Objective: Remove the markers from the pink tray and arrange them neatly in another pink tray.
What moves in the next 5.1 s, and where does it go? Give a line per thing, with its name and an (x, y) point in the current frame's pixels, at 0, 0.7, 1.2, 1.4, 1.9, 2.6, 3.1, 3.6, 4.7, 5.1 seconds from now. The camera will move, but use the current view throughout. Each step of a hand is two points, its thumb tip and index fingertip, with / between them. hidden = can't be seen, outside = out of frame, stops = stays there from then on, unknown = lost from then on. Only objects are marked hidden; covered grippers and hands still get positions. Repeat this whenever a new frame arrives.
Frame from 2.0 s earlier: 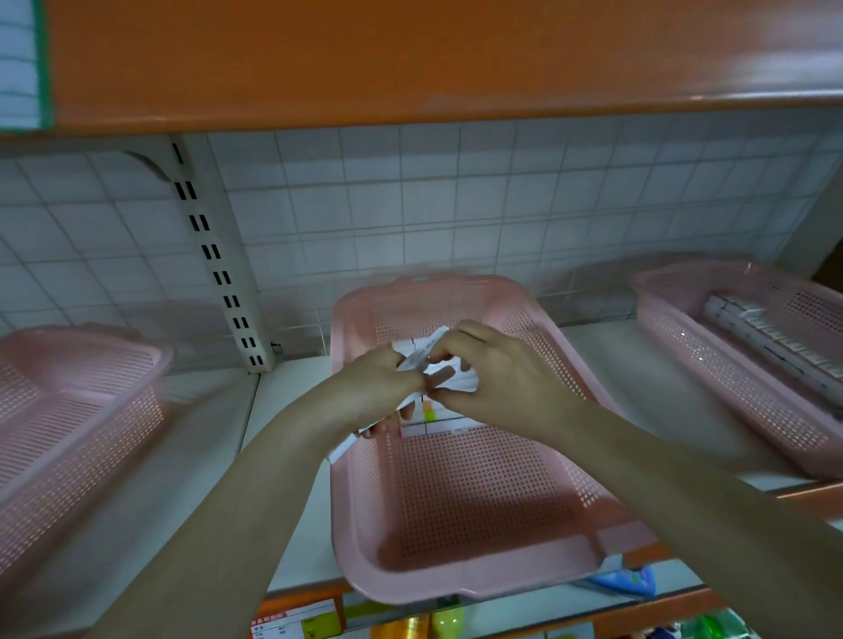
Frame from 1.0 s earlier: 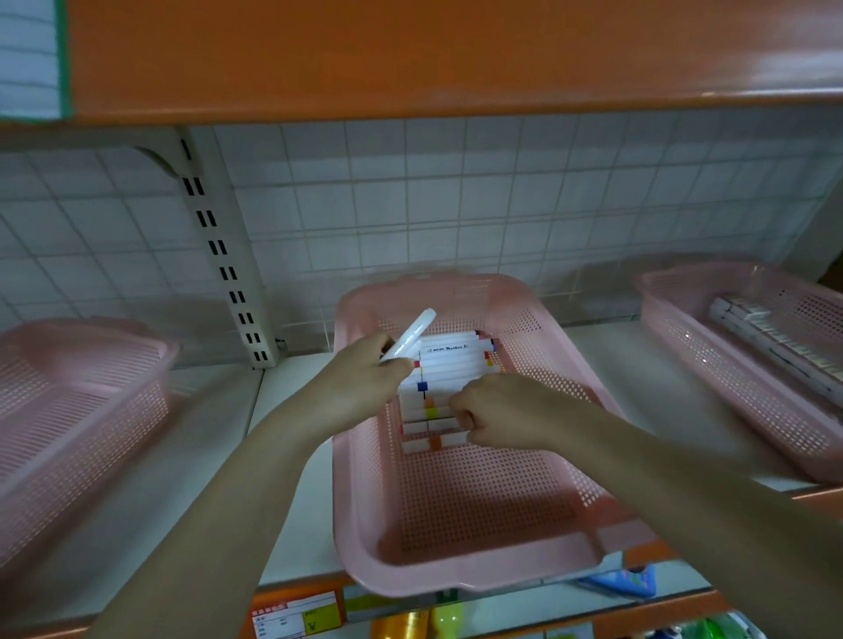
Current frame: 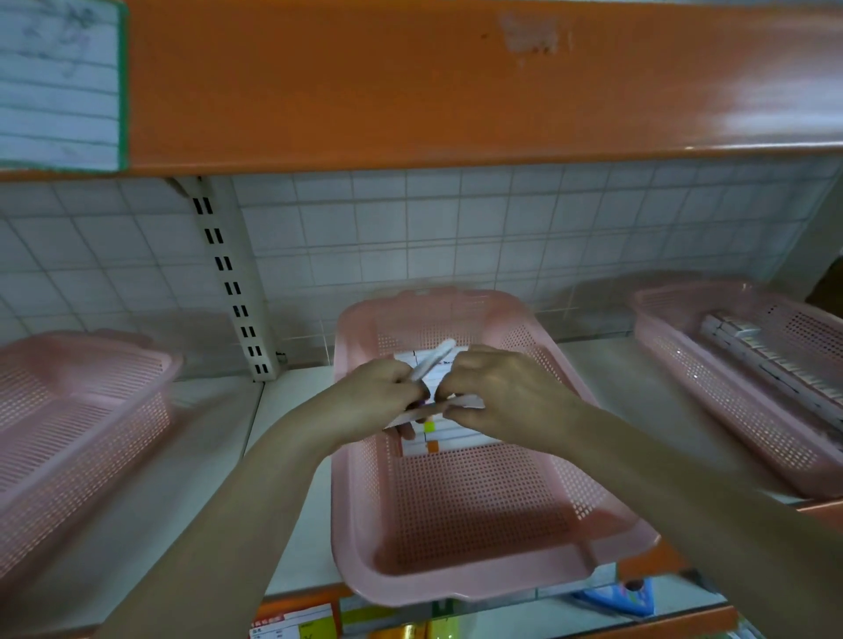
plain white marker: (435, 408) (443, 459) (444, 458) (444, 458) (444, 458) (444, 458) hidden hidden hidden hidden
white marker with red band: (428, 362) (425, 368) (432, 392) (442, 402) (447, 478) (444, 465) (458, 473) hidden hidden hidden
left hand: (430, 384)/(430, 402) (414, 382)/(409, 397) (424, 394)/(414, 415) (434, 402)/(418, 422) (415, 389)/(413, 380) (411, 393)/(413, 393) (300, 421)/(298, 439) outside outside outside
right hand: (444, 410)/(441, 401) (475, 442)/(472, 445) (450, 398)/(460, 393) (438, 407)/(433, 391) (481, 466)/(470, 457) (462, 454)/(468, 439) (361, 432)/(377, 426) (112, 478)/(146, 463) outside outside

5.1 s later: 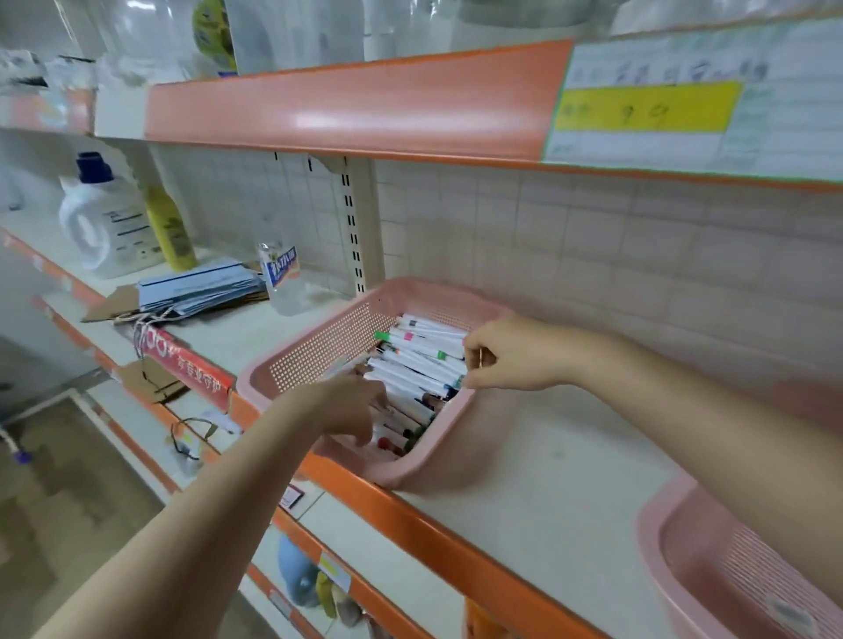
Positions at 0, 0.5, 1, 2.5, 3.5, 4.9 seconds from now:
bunch of white markers with a green-tipped one: hidden (386, 408) (349, 373) (321, 315) (695, 498) hidden
bunch of white markers with red and black tips: hidden hidden (398, 359) (387, 352) outside hidden
left hand: (357, 435)/(389, 400) (389, 421)/(397, 394) (377, 363)/(365, 370) (344, 313)/(331, 326) (734, 517)/(685, 546) unknown
right hand: (460, 381)/(476, 376) (436, 369)/(451, 364) (414, 366)/(429, 367) (386, 359)/(404, 346) outside unknown

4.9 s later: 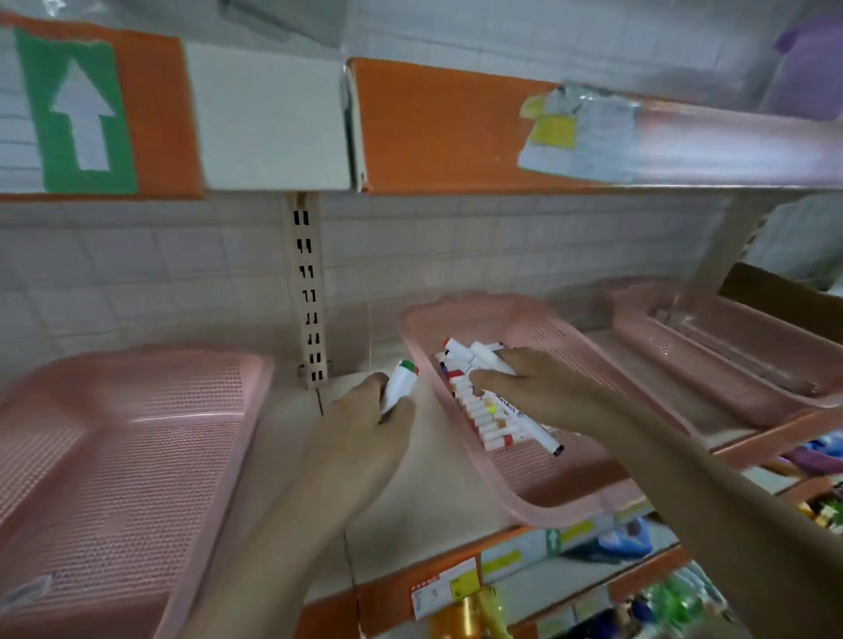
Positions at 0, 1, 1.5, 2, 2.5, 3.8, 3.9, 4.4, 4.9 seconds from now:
bunch of white markers with a green-tipped one: (396, 389) (462, 380) (459, 380) (481, 374) (479, 376) (480, 380) (479, 379) (491, 382) (520, 373)
bunch of white markers with red and black tips: (498, 385) (544, 428) (543, 420) (566, 444) (571, 433) (577, 450) (574, 451) (577, 446) (654, 431)
left hand: (404, 391)/(394, 418) (469, 382)/(460, 396) (466, 381)/(458, 401) (486, 375)/(484, 395) (484, 379)/(482, 398) (486, 382)/(486, 399) (487, 382)/(484, 398) (501, 382)/(499, 397) (535, 376)/(522, 384)
right hand: (473, 370)/(482, 393) (537, 443)/(539, 432) (529, 436)/(540, 423) (542, 461)/(559, 453) (571, 453)/(560, 449) (545, 464)/(544, 452) (549, 448)/(542, 451) (542, 448)/(536, 444) (554, 383)/(559, 365)

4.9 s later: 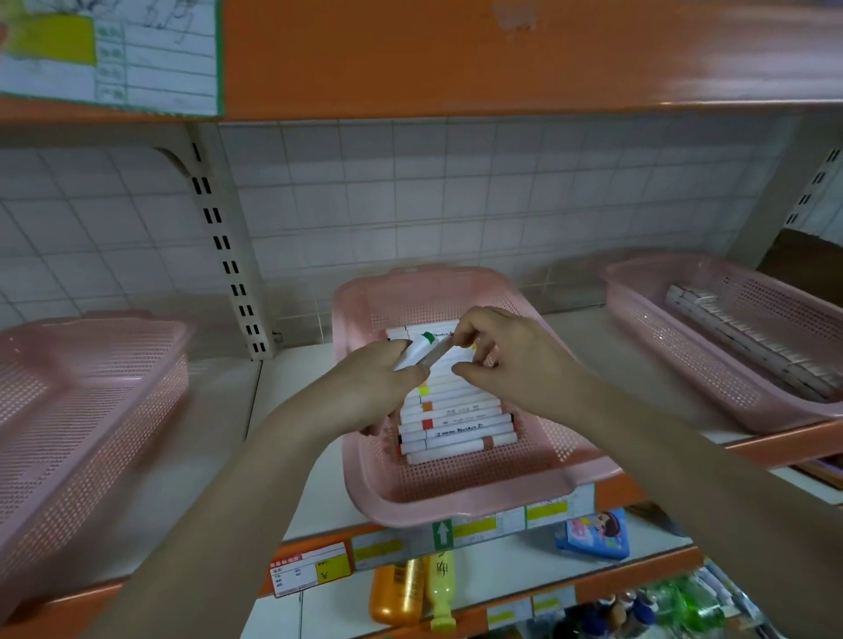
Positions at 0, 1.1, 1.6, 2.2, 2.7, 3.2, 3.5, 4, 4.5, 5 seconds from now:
bunch of white markers with a green-tipped one: (415, 356) (394, 349) (385, 344) (389, 347) (397, 351) (395, 358) (374, 340) (385, 352) (404, 373) (385, 341)
white marker with brown band: (433, 354) (433, 425) (421, 398) (435, 455) (435, 445) (442, 448) stops
white marker with red tip: hidden (400, 343) (384, 343) (395, 338) (407, 341) (428, 381) (438, 451) (438, 468) (442, 461) (440, 460)
white marker with pale cap: hidden hidden hidden hidden hidden hidden hidden hidden (427, 379) (415, 409)
left hand: (427, 360)/(421, 368) (400, 355)/(405, 360) (392, 348)/(398, 356) (396, 353)/(400, 361) (402, 362)/(403, 374) (413, 364)/(412, 377) (382, 349)/(372, 361) (390, 355)/(399, 356) (407, 379)/(394, 395) (390, 356)/(398, 373)
right hand: (456, 369)/(460, 349) (462, 435)/(450, 419) (422, 426)/(408, 398) (470, 450)/(456, 445) (447, 431)/(454, 423) (440, 382)/(434, 372) (477, 449)/(466, 440) (486, 446)/(483, 448) (475, 441)/(477, 437) (440, 414)/(436, 404)

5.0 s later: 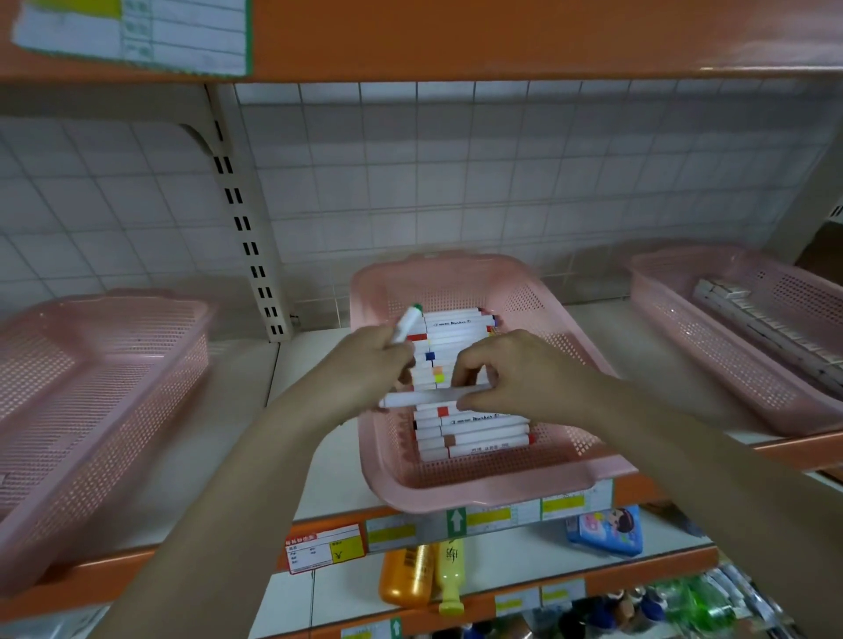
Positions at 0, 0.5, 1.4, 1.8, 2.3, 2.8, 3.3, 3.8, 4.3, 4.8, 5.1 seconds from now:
bunch of white markers with a green-tipped one: (403, 327) (412, 335) (423, 341) (423, 350) (437, 365) (438, 365) (446, 379) (454, 383) (479, 471) (472, 473) (488, 473)
white marker with pale cap: (432, 397) (450, 441) (457, 350) (458, 355) (473, 421) (457, 464) (462, 463) (480, 463) stops
left hand: (408, 342)/(416, 360) (406, 345)/(397, 356) (445, 367)/(422, 366) (433, 385)/(410, 388) (444, 383)/(415, 395) (430, 371)/(433, 378) (432, 390)/(432, 395) (443, 396)/(448, 394) (405, 358)/(399, 351) (409, 366)/(404, 362) (397, 366)/(394, 368)
right hand: (457, 402)/(453, 393) (486, 446)/(474, 432) (445, 375)/(436, 351) (454, 361)/(455, 355) (478, 443)/(473, 434) (488, 442)/(488, 447) (471, 447)/(493, 432) (448, 389)/(445, 377) (519, 436)/(510, 458) (503, 442)/(509, 446) (457, 439)/(480, 424)

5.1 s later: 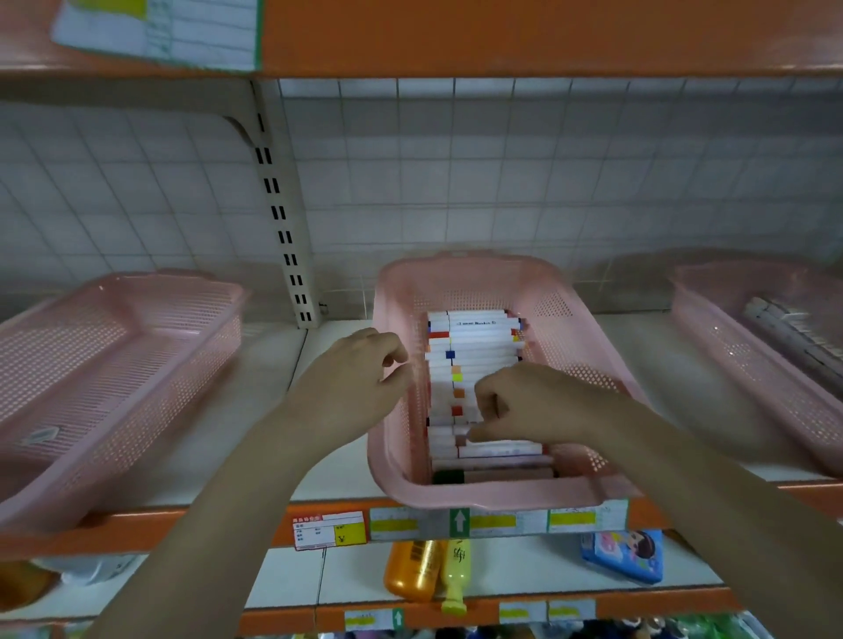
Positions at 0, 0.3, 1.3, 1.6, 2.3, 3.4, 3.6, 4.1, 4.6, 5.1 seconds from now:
left hand: (411, 360)/(409, 362) (348, 363)/(337, 370) outside outside outside outside outside outside outside outside
right hand: (466, 438)/(491, 425) (407, 385)/(431, 383) outside outside outside outside outside outside outside outside

